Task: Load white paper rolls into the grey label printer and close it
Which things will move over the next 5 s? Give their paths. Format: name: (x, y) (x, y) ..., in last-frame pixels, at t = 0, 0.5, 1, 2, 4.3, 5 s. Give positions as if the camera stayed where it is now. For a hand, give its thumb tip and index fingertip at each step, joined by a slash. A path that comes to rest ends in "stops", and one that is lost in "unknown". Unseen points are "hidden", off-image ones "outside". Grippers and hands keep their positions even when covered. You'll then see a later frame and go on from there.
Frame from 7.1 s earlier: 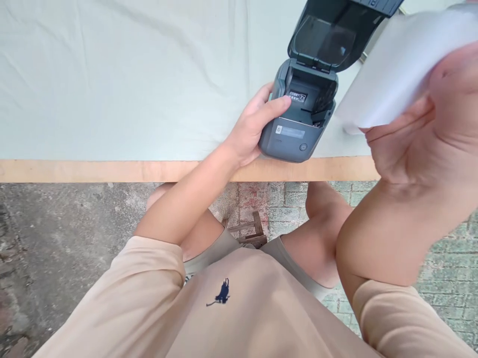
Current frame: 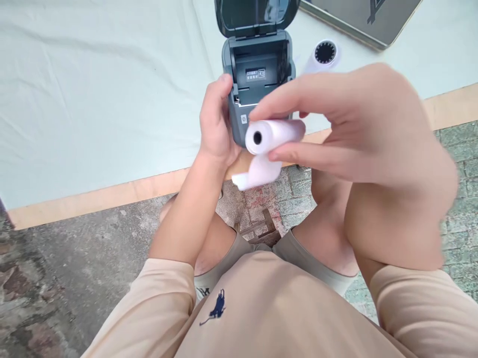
grey label printer: (258, 85) (265, 97) (267, 96) (273, 94) (263, 85) (259, 97)
white paper roll with narrow core: (275, 135) (272, 90) (266, 92) (274, 127) (367, 67) (367, 67)
left hand: (231, 70)/(251, 81) (241, 79)/(259, 78) (244, 88)/(255, 74) (234, 86)/(250, 90) (204, 74)/(248, 75) (251, 72)/(252, 84)
right hand: (277, 146)/(256, 109) (265, 100)/(257, 64) unknown

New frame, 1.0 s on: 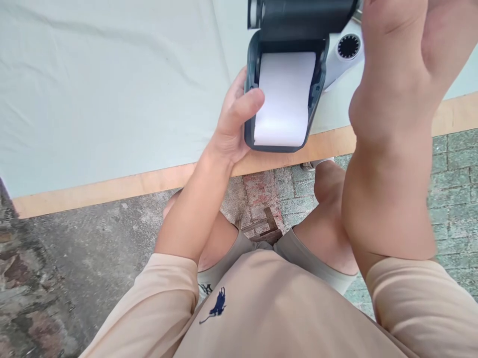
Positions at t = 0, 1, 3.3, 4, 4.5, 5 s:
grey label printer: (286, 89) (291, 87) (279, 79) (275, 90) (254, 106) (254, 106)
white paper roll with narrow core: (286, 85) (289, 123) (398, 60) stops
white paper roll with wide black core: (344, 55) (344, 55) (344, 55) (306, 83) hidden hidden
left hand: (264, 79)/(276, 65) (250, 78)/(266, 83) (219, 63)/(263, 68) (271, 63)/(270, 76) (269, 88)/(274, 70) (246, 106)/(242, 58)

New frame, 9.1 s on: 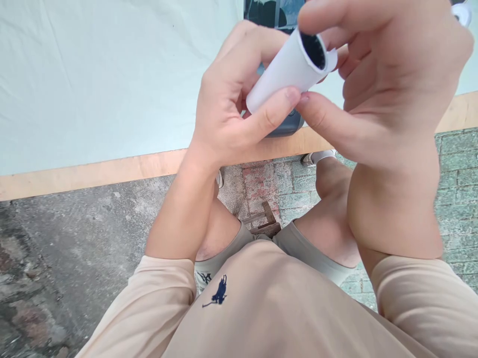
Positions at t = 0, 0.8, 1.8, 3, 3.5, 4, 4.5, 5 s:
grey label printer: (276, 85) (276, 85) (276, 85) (276, 85) (272, 81) (269, 82) (277, 66) (292, 50)
white paper roll with wide black core: (288, 72) (296, 37) (275, 78) (277, 80) (277, 80) (279, 104) (275, 114) (284, 99)
left hand: (299, 95)/(304, 77) (248, 24)/(239, 34) (269, 91)/(275, 114) (265, 114)/(250, 91) (268, 119)/(238, 83) (257, 59)/(251, 87) (275, 53)/(269, 37) (243, 24)/(284, 28)
right hand: (316, 91)/(304, 30) (311, 35)/(309, 36) (304, 62)/(281, 68) (306, 56)/outside outside (291, 65)/(297, 31) (292, 79)/(310, 11) (307, 48)/outside

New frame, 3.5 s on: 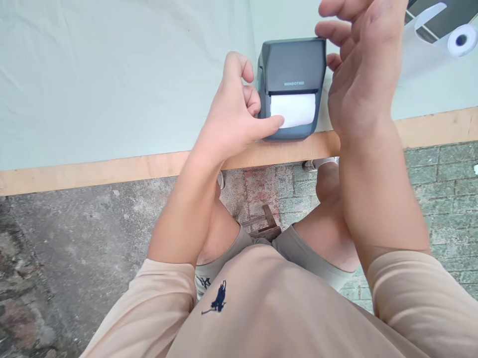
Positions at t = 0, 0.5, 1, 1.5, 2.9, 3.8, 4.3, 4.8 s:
grey label printer: (291, 89) (287, 89) (298, 76) (308, 64) (304, 83) (259, 50) (297, 63) (314, 85)
white paper roll with narrow core: (447, 50) (447, 50) (447, 50) (447, 50) hidden (421, 51) (324, 99) (318, 82)
white paper roll with wide black core: (293, 109) (291, 110) (289, 120) (298, 105) outside (333, 77) stops
left hand: (280, 124)/(254, 89) (273, 67)/(263, 93) (294, 62)/(289, 47) (265, 33)/(302, 39) (280, 58)/(302, 70) (229, 27)/(258, 26) (272, 49)/(291, 61) (293, 72)/(305, 66)
right hand: (376, 9)/outside (305, 74)/(311, 41) (309, 87)/(327, 24) (326, 59)/outside (389, 67)/outside (396, 71)/(438, 15) (330, 122)/(321, 75) (316, 81)/(326, 47)

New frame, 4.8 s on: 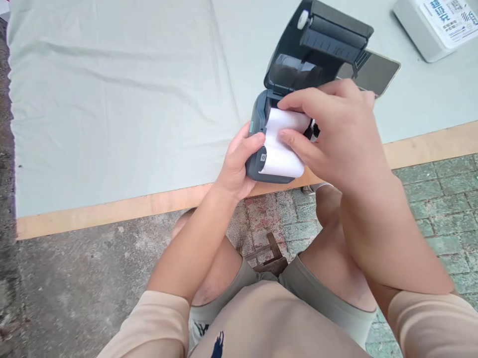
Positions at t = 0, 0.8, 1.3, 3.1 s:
grey label printer: (282, 134) (283, 133) (278, 130) (268, 125)
white paper roll with narrow core: (288, 129) (277, 163) (276, 159) (389, 85)
left hand: (262, 130)/(272, 124) (264, 132)/(284, 119) (248, 121)/(270, 124) (247, 119)/(268, 123)
right hand: (282, 132)/(284, 111) (320, 113)/(313, 71) (293, 141)/(291, 97) (377, 104)/(388, 62)

